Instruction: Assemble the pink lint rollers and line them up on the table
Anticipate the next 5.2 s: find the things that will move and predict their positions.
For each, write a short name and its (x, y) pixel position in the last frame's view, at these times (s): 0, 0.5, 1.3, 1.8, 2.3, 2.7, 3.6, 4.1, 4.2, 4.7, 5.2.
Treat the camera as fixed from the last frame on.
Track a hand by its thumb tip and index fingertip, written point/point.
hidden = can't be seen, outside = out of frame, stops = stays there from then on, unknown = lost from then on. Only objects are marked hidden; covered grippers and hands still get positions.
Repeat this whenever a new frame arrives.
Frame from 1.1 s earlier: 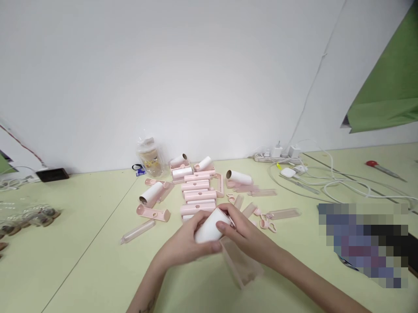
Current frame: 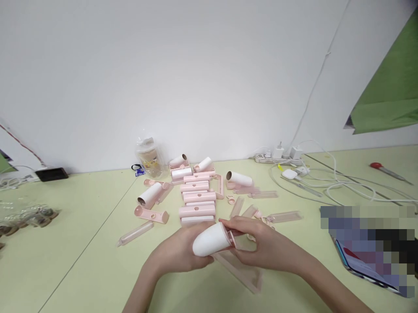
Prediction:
pink and white lint roller head: (213, 240) (217, 236) (218, 235) (235, 232) (230, 247) (230, 248) (195, 236) (193, 232) (192, 233) (189, 234) (189, 234)
translucent pink roller cover: (242, 272) (242, 272) (242, 272) (239, 268) (238, 268) (238, 268) (196, 249) (194, 245) (194, 245) (186, 246) (186, 246)
white adhesive roll: (240, 179) (240, 179) (240, 179) (240, 179) (240, 179) (240, 179) (240, 179) (238, 179) (238, 176) (242, 185) (252, 261)
translucent pink roller cover: (239, 187) (239, 187) (239, 187) (239, 187) (239, 187) (239, 187) (239, 187) (236, 187) (236, 186) (239, 196) (247, 279)
left hand: (210, 258)/(230, 235) (219, 262)/(228, 224) (222, 231)/(221, 214) (225, 276)/(230, 222) unknown
right hand: (236, 246)/(218, 232) (233, 238)/(220, 218) (226, 230)/(218, 213) (238, 225)/(231, 207) (233, 249)/(219, 240) (234, 252)/(222, 244) (216, 249)/(206, 228) (235, 187)/(233, 174) (238, 178)/(237, 170) (242, 194)/(242, 184) (254, 280)/(238, 246)

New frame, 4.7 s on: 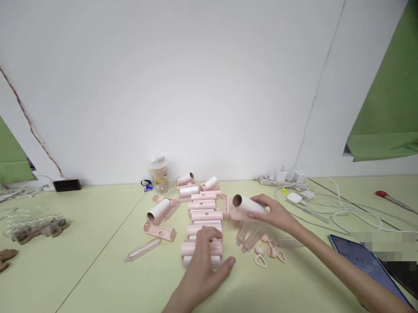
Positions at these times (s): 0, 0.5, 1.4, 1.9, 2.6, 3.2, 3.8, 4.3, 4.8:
white adhesive roll: (249, 205) (260, 281) (229, 258) (237, 263) (238, 270) (226, 255) (221, 249) (229, 249) (239, 269)
translucent pink roller cover: (246, 216) (256, 298) (251, 289) (254, 278) stops
round pink end cap: hidden hidden (247, 274) (248, 244) (244, 257) (214, 234) (204, 236) (212, 259) (241, 309)
round pink end cap: hidden hidden hidden (254, 285) (254, 285) (254, 285) (252, 280) (250, 245) (248, 243)
left hand: (226, 257)/(220, 239) outside/(244, 259) (237, 268)/(228, 243) (238, 289)/(228, 235) (237, 294)/(239, 242) (234, 257)/(212, 234) (224, 249)/(205, 228) (232, 263)/(214, 240) (237, 289)/(235, 263)
right hand: (248, 214)/(249, 204) (264, 305)/(247, 268) (246, 284)/(255, 288) (256, 248)/(257, 251) (259, 266)/(249, 258) (254, 274)/(256, 283) (257, 278)/(259, 283) (249, 242)/(252, 249) (253, 260)/(238, 237)

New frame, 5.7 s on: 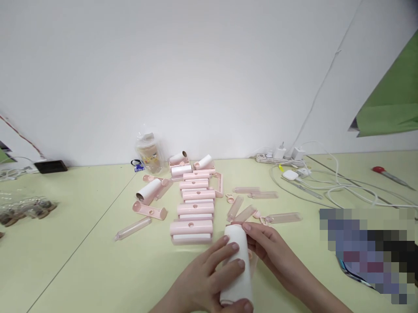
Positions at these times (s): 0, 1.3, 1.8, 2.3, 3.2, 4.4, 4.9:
white adhesive roll: (236, 265) (252, 238) (251, 235) (260, 242) (239, 256) (220, 236) (228, 239)
round pink end cap: (235, 304) (256, 266) (253, 259) (273, 276) (259, 284) (246, 259) (254, 260)
pink roller frame: (150, 210) (150, 210) (152, 211) (208, 240) (221, 276) (212, 252) (224, 260)
left hand: (246, 312)/(244, 264) (189, 223)/(197, 210) (136, 202)/(136, 205) (199, 203)/(201, 197) (206, 217)/(215, 221) (200, 210)/(198, 201) (207, 214)/(212, 213)
right hand: (243, 223)/(229, 230) (247, 266)/(254, 210) (248, 267)/(253, 207) (276, 281)/(256, 211) (266, 299)/(230, 225) (242, 260)/(235, 262) (252, 263)/(262, 272)

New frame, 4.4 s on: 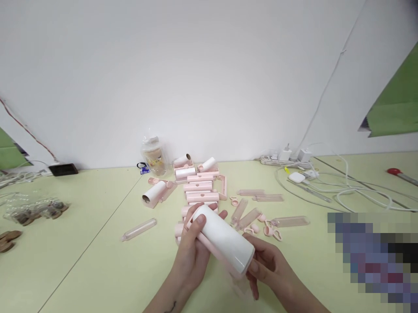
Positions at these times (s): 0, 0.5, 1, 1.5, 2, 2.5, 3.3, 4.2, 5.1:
white adhesive roll: (223, 238) (232, 242) (232, 240) (234, 239) (227, 232) (230, 227) (226, 225) (264, 223) (240, 310)
translucent pink roller cover: (238, 285) (238, 285) (238, 285) (238, 285) (238, 285) (238, 285) (238, 285) (249, 282) outside
round pink end cap: (249, 262) (258, 263) (257, 259) (259, 255) (258, 249) hidden hidden hidden hidden
pink roller frame: (216, 254) (227, 262) (229, 260) (234, 261) (229, 252) (233, 247) (226, 244) (283, 226) (239, 294)
left hand: (203, 212)/(202, 203) (210, 216)/(215, 216) (213, 216)/(215, 214) (213, 216)/(216, 213) (209, 217)/(204, 209) (208, 217)/(203, 204) (208, 213)/(202, 199) outside/(219, 251) outside/(212, 261)
right hand: (246, 263)/(238, 264) (255, 265)/(266, 276) (257, 260)/(268, 273) (260, 257)/(272, 270) (250, 254)/(258, 253) (261, 238)/(248, 222) (271, 206)/(271, 213) (279, 218)/(271, 202) (241, 307)/(215, 287)

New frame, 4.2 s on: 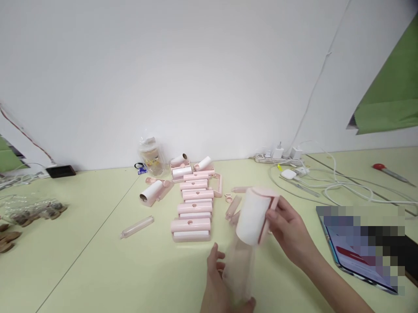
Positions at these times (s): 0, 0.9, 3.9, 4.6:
white adhesive roll: (253, 217) (229, 295) (240, 179) (240, 179)
translucent pink roller cover: (240, 271) (216, 308) (240, 183) (240, 183)
pink roller frame: (268, 217) (228, 279) (239, 173) (239, 173)
white adhesive roll: (204, 163) (204, 163) (240, 239) (248, 252)
translucent pink roller cover: (207, 168) (207, 168) (235, 252) (253, 265)
left hand: (247, 303)/(213, 245) outside/(206, 253) (235, 281)/(209, 231) (236, 271)/(222, 233)
right hand: (266, 210)/(260, 197) (230, 292)/(207, 275) (249, 254)/(242, 235) (239, 210)/(238, 210)

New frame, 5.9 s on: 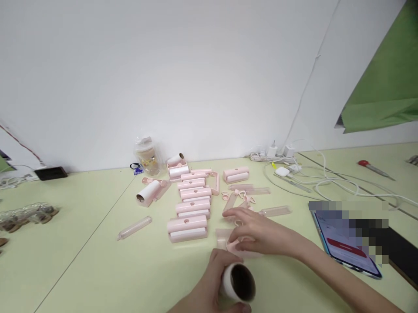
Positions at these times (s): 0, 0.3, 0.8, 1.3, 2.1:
white adhesive roll: (238, 283) (237, 280) (231, 274) (232, 277) hidden
round pink end cap: (235, 248) (236, 243) (232, 266) (234, 268) hidden
round pink end cap: hidden hidden hidden (247, 246) (225, 235)
left hand: outside/(241, 265) outside/(247, 272) (247, 290)/(240, 244) (241, 295)/(243, 265) unknown
right hand: (237, 246)/(232, 247) (237, 245)/(233, 242) (246, 290)/(218, 269) (249, 248)/(232, 241) (228, 232)/(235, 235)

